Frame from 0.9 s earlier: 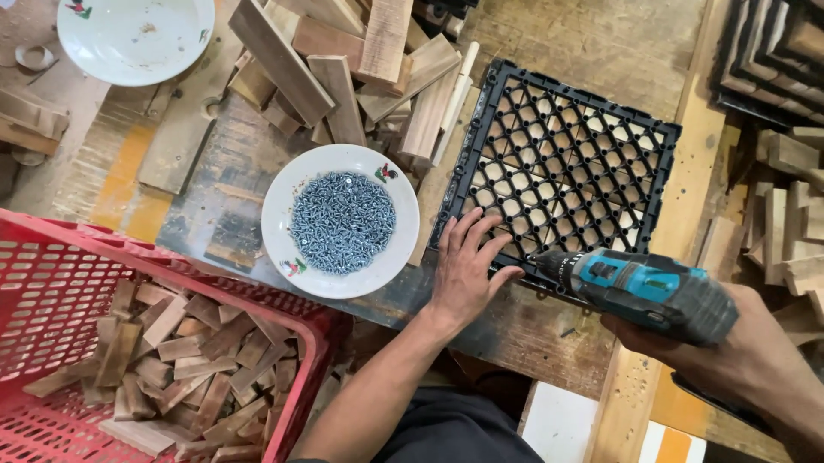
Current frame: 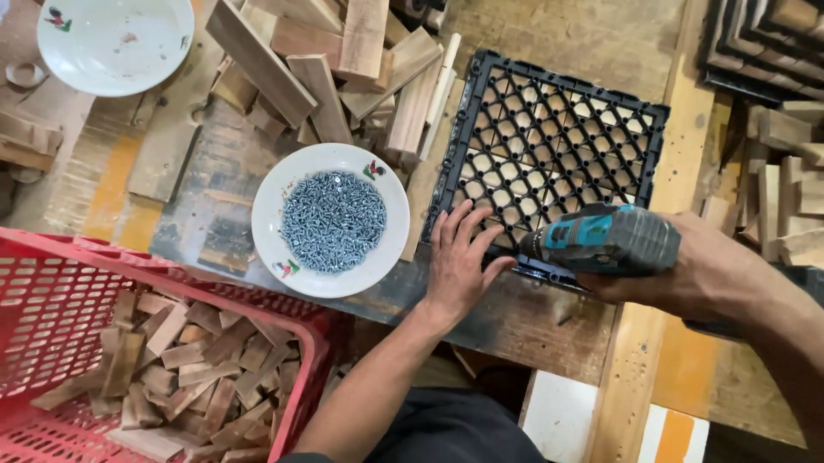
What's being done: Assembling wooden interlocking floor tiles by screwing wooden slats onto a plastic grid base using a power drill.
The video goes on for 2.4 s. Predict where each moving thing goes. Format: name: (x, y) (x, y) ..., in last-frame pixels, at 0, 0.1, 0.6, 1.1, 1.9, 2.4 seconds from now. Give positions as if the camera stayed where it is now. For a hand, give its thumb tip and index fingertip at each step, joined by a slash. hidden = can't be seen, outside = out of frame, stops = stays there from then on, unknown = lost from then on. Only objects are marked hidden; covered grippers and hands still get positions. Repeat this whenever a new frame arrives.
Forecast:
teal and black cordless drill: (603, 240) (602, 246) (667, 250) (602, 269) (604, 307) (573, 233)
left hand: (515, 259)/(503, 229) (515, 259)/(503, 229) (358, 241)/(342, 227) (400, 224)/(399, 221) (449, 229)/(464, 235) (471, 271)/(443, 230)
right hand: (587, 288)/(589, 260) (586, 296)/(582, 264) (615, 292)/(621, 242) (570, 300)/(580, 244) (595, 346)/(580, 249) (543, 275)/(544, 227)

